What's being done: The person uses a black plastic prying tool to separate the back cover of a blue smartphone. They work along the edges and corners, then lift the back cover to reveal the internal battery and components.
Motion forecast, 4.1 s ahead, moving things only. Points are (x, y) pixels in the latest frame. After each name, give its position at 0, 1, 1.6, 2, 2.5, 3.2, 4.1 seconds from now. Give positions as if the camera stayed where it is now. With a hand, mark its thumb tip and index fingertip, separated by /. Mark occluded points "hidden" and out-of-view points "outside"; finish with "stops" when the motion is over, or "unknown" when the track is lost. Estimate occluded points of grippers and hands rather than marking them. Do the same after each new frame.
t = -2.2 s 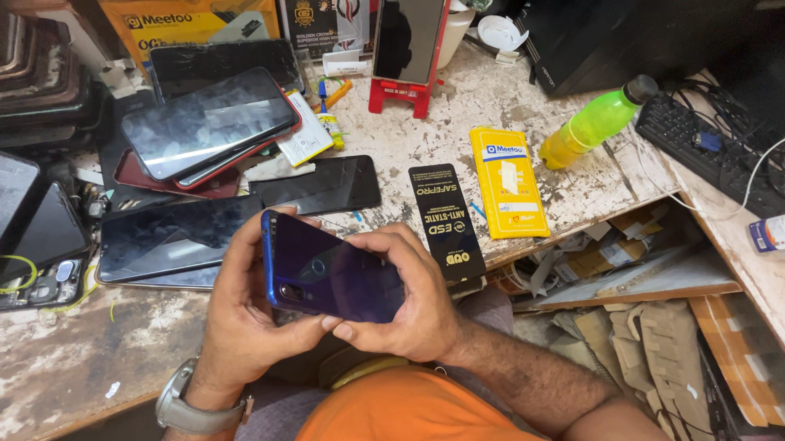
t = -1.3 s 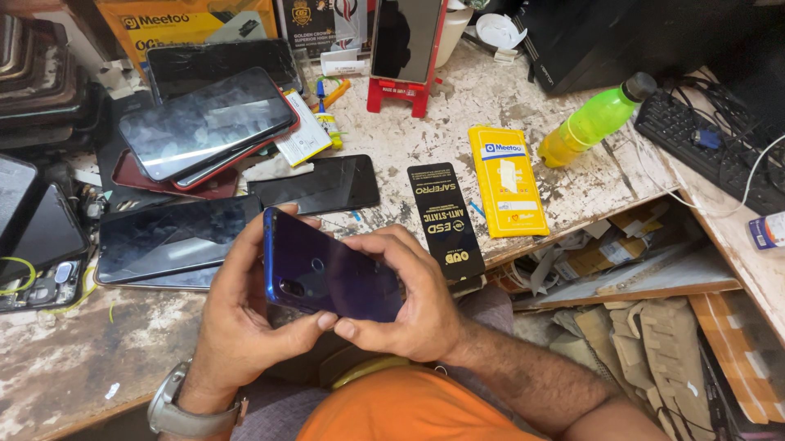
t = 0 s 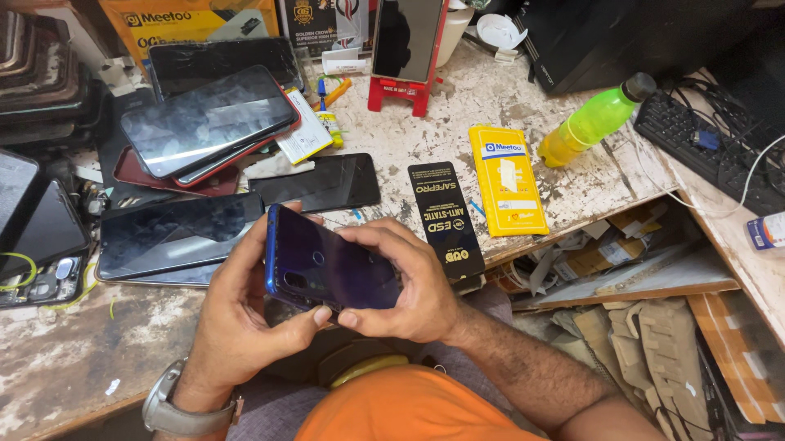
blue smartphone body: (329, 266) (328, 268) (327, 269) (328, 270) (329, 271) (328, 278) (306, 278)
blue-purple phone back cover: (336, 262) (335, 264) (335, 265) (336, 265) (339, 265) (345, 265) (375, 252)
left hand: (324, 318)/(288, 207) (326, 320)/(300, 208) (322, 321)/(300, 211) (321, 320)/(301, 212) (321, 322)/(302, 211) (320, 325)/(302, 215) (288, 259)/(305, 231)
right hand: (344, 319)/(344, 235) (345, 325)/(335, 234) (348, 325)/(336, 234) (349, 324)/(337, 234) (352, 323)/(339, 234) (364, 323)/(344, 233) (379, 253)/(344, 228)

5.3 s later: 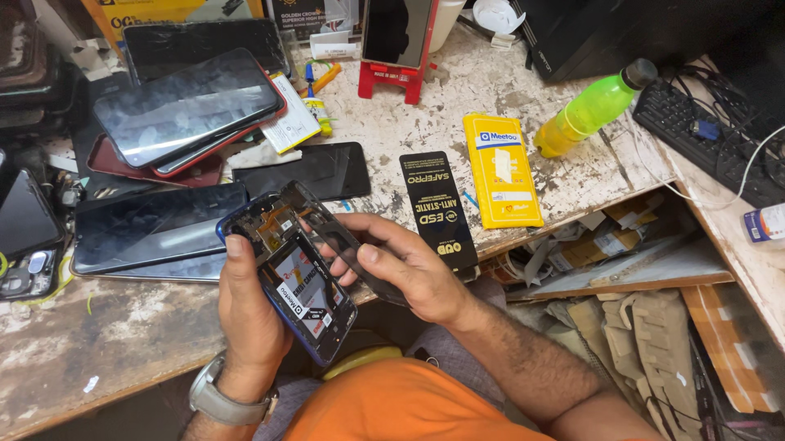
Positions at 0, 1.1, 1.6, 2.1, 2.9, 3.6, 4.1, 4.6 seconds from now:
blue smartphone body: (288, 277) (294, 277) (300, 282) (299, 287) (319, 360) (325, 373) (330, 369) (339, 369)
blue-purple phone back cover: (347, 245) (324, 259) (320, 276) (311, 284) (333, 364) (353, 379) (360, 376) (371, 380)
left hand: (226, 238)/(295, 226) (260, 243)/(283, 218) (301, 272)/(283, 212) (289, 290)/(287, 211) (302, 355)/(351, 274) (322, 366)/(378, 287) (333, 368)/(385, 295) (346, 371)/(404, 300)
right hand: (363, 249)/(333, 222) (333, 281)/(320, 221) (331, 319)/(327, 247) (324, 358)/(329, 265) (366, 283)/(342, 275) (392, 285)/(372, 294) (399, 307)/(384, 296) (410, 314)/(394, 294)

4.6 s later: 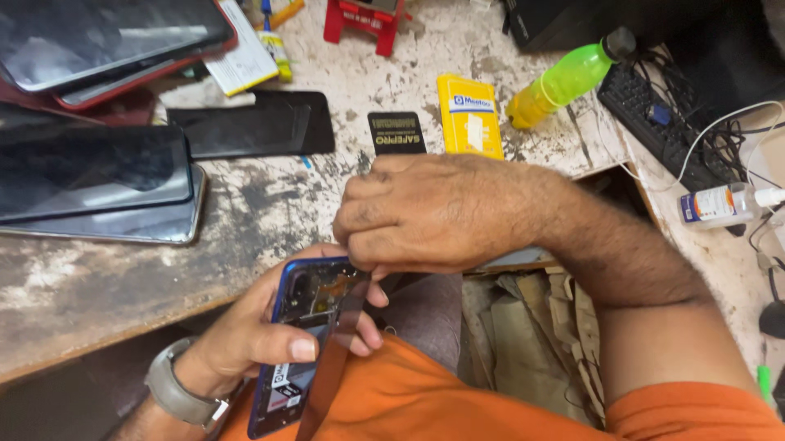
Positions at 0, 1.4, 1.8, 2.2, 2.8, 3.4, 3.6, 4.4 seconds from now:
blue smartphone body: (298, 343) (250, 255) (245, 257) (245, 258) (242, 259) (233, 259) (235, 261) (233, 215)
blue-purple phone back cover: (335, 355) (317, 221) (311, 227) (310, 226) (298, 224) (288, 235) (284, 244) (255, 203)
left hand: (308, 347)/(371, 268) (109, 210)/(252, 144) (100, 211)/(247, 144) (93, 213)/(244, 146) (88, 209)/(238, 142) (82, 200)/(238, 138) (80, 205)/(244, 142) (136, 218)/(171, 129)
right hand: (380, 283)/(364, 261) (333, 249)/(324, 188) (328, 251)/(318, 187) (321, 260)/(308, 186) (311, 273)/(299, 188) (297, 307)/(288, 195) (291, 325)/(283, 203) (274, 269)/(253, 175)

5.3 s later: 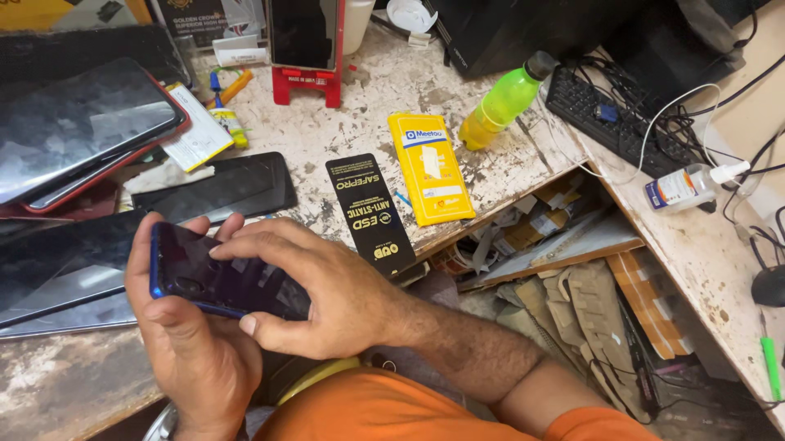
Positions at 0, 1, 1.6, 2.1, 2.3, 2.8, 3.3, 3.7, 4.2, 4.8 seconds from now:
blue smartphone body: (223, 284) (219, 294) (212, 295) (230, 292) (237, 301) (236, 289) (245, 297) (249, 302) (246, 303) (238, 302)
blue-purple phone back cover: (235, 272) (236, 283) (240, 275) (234, 297) (242, 304) (264, 277) (299, 255) (315, 265) (313, 260) (311, 254)
left hand: (156, 319)/(154, 223) (81, 294)/(179, 209) (79, 291)/(178, 198) (84, 282)/(186, 198) (91, 275)/(210, 193) (174, 276)/(215, 197) (138, 256)/(233, 206) (155, 260)/(235, 213) (149, 268)/(230, 213) (131, 268)/(219, 210)
right hand: (256, 330)/(230, 257) (259, 343)/(246, 254) (275, 331)/(266, 238) (299, 307)/(284, 255) (310, 300)/(291, 263) (288, 366)/(286, 252) (329, 271)/(306, 236) (323, 273)/(293, 227) (332, 254)/(292, 224) (319, 265)/(291, 215)

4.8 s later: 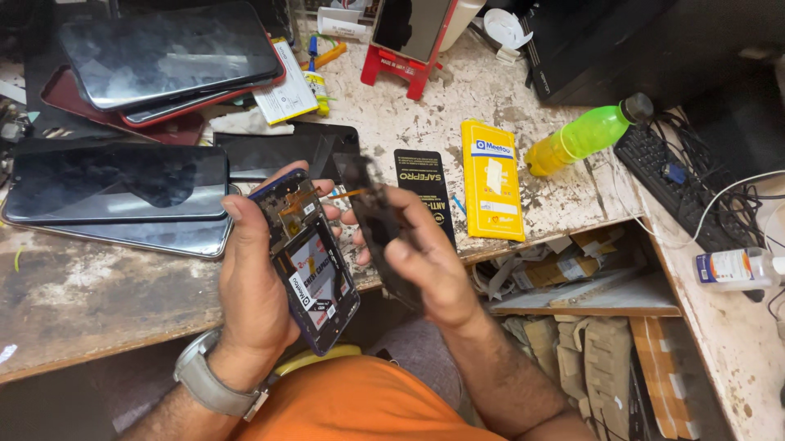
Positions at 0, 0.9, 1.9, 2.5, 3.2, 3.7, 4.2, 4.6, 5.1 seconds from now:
blue smartphone body: (303, 261) (286, 239) outside outside (177, 318) (310, 305) (306, 318) (305, 320) (303, 328)
blue-purple phone back cover: (381, 233) (315, 251) outside outside (159, 320) (272, 324) (266, 306) (258, 314) (256, 319)
small silver screwdriver: hidden hidden hidden hidden (318, 258) (370, 303) (364, 330) (411, 304) (392, 301)
left hand: (225, 201)/(302, 168) (196, 191)/(270, 161) outside outside (182, 299)/(144, 225) (310, 282)/(293, 237) (311, 268)/(329, 248) (310, 267)/(330, 229) (302, 269)/(332, 235)
right hand: (391, 245)/(368, 190) (341, 268)/(349, 211) unknown

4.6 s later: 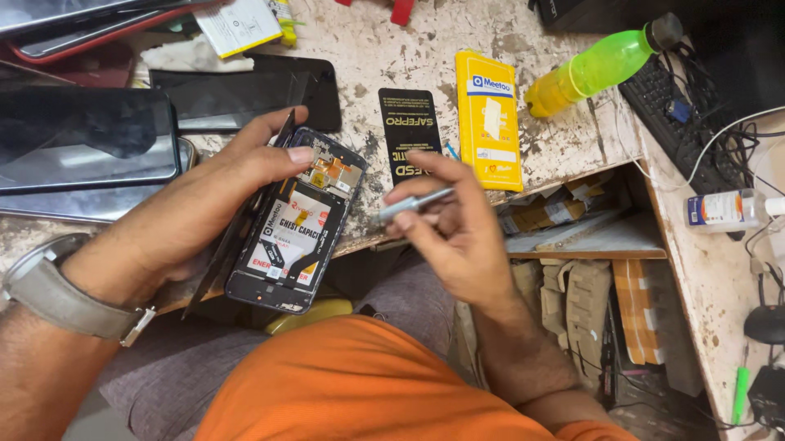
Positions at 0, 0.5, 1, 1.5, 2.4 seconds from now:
blue smartphone body: (296, 222) (294, 230) (287, 239) (288, 242) (286, 246)
blue-purple phone back cover: (240, 214) (239, 220) (236, 229) (236, 236) (234, 242)
small silver screwdriver: (413, 205) (395, 192) (334, 175) (336, 163) (333, 164)
left hand: (297, 154)/(317, 122) (288, 156)/(320, 129) (281, 141)/(320, 137) (285, 141)/(329, 145) (286, 142)/(333, 158)
right hand: (399, 218)/(408, 163) (384, 203)/(399, 176) (329, 189)/(333, 168) (313, 178)/(340, 157) (310, 174)/(341, 158)

